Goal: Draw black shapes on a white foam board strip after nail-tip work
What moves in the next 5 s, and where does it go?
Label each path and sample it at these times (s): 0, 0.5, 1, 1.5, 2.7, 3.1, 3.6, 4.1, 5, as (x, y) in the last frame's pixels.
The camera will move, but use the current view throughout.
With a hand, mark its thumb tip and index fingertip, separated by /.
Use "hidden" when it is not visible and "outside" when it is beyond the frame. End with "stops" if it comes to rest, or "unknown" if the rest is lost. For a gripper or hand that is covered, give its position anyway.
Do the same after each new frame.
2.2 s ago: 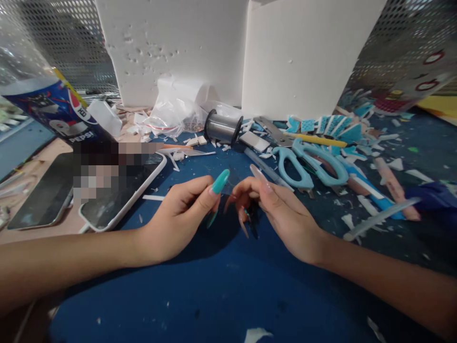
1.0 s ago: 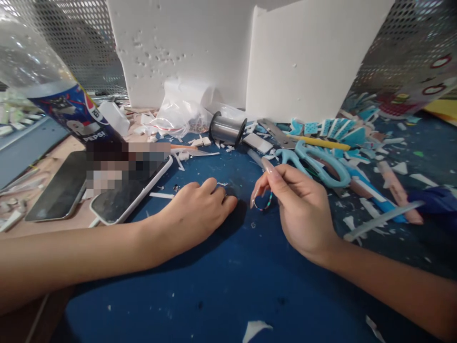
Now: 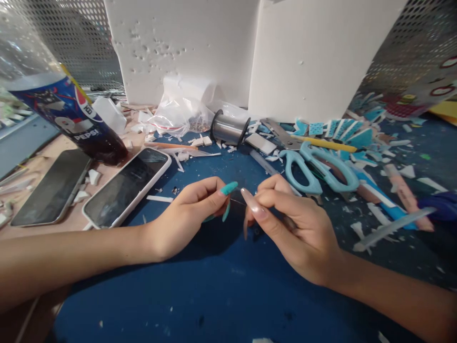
thin beaded string loop: (246, 212) (248, 213) (247, 214) (248, 218) (240, 210) (243, 218) (242, 227) (252, 219) (265, 218)
left hand: (230, 188)/(220, 210) (230, 188)/(221, 209) (230, 189)/(222, 209) (231, 192)/(225, 210) (215, 189)/(213, 200) (219, 196)/(217, 203) (228, 198)/(223, 206) (233, 196)/(233, 210) (221, 188)/(213, 195)
right hand: (251, 203)/(254, 230) (251, 204)/(252, 231) (250, 203)/(252, 232) (247, 203)/(250, 229) (291, 171)/(273, 184) (265, 182)/(268, 185) (256, 192)/(258, 199) (262, 194)/(240, 208) (263, 181)/(266, 206)

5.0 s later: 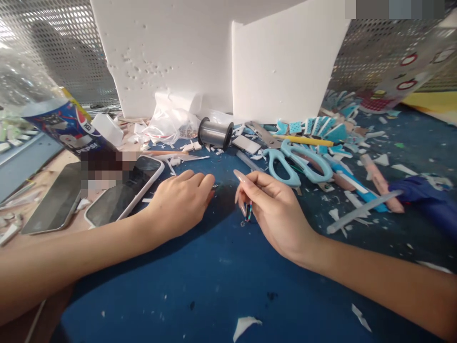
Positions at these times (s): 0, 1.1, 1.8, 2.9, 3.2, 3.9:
thin beaded string loop: (247, 210) (231, 200) (230, 204) (232, 215) (230, 214) (226, 201)
left hand: (209, 187)/(203, 194) (221, 186)/(218, 206) (222, 187)/(220, 208) (211, 189)/(200, 211) (215, 192)/(203, 215) (207, 186)/(199, 194)
right hand: (239, 176)/(244, 198) (240, 196)/(243, 214) (237, 199)/(241, 217) (228, 190)/(231, 220) (234, 190)/(221, 220) (232, 182)/(239, 211)

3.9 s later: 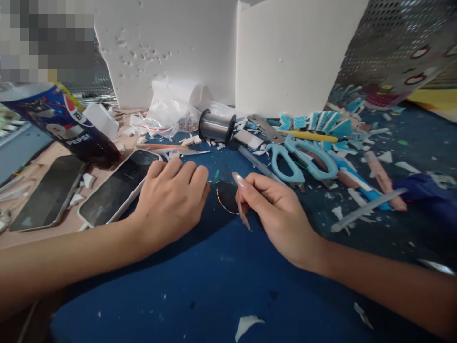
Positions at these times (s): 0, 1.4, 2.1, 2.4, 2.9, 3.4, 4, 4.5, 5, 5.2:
thin beaded string loop: (228, 198) (230, 204) (227, 203) (228, 203) (228, 204) (229, 204) (234, 203) (239, 201) hidden hidden
left hand: (208, 182)/(200, 190) (220, 181)/(212, 201) (223, 184)/(216, 205) (223, 185)/(217, 206) (223, 186)/(217, 207) (223, 185)/(218, 206) (223, 185)/(219, 209) (232, 179)/(230, 201) (328, 169)/(328, 174) (376, 212)/(374, 195)
right hand: (236, 177)/(243, 209) (236, 185)/(244, 218) (233, 197)/(238, 225) (234, 198)/(238, 225) (233, 196)/(238, 223) (232, 196)/(236, 223) (228, 193)/(232, 222) (249, 187)/(249, 185) (365, 200)/(378, 190) (418, 207)/(433, 192)

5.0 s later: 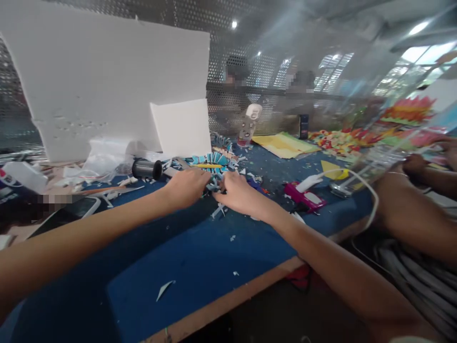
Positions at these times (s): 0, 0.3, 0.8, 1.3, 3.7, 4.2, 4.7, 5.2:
thin beaded string loop: hidden hidden hidden (172, 213) (145, 209) (146, 210) (150, 209) (151, 208)
dark blue hot glue gun: (258, 189) (258, 189) (253, 179) (245, 164) hidden hidden hidden (185, 193)
left hand: (199, 181)/(204, 184) (230, 197)/(230, 190) (217, 187)/(216, 188) (148, 203)/(146, 214) (122, 203)/(124, 215) (124, 204)/(124, 215) (124, 206)/(124, 216) (124, 210)/(123, 218)
right hand: (215, 192)/(221, 187) (245, 191)/(250, 183) unknown

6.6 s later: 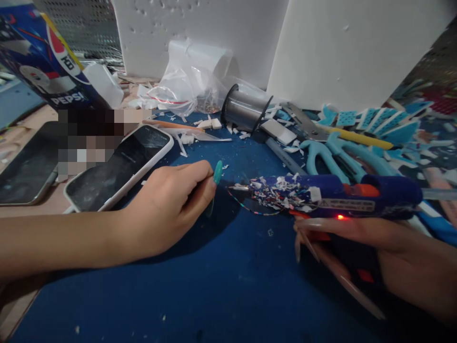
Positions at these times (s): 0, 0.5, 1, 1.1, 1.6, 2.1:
left hand: (207, 179)/(201, 201) (208, 176)/(199, 201) (205, 175)/(196, 200) (205, 175)/(196, 199) (202, 176)/(191, 201) (202, 177)/(189, 200)
right hand: (294, 210)/(306, 251) (310, 215)/(320, 261) unknown

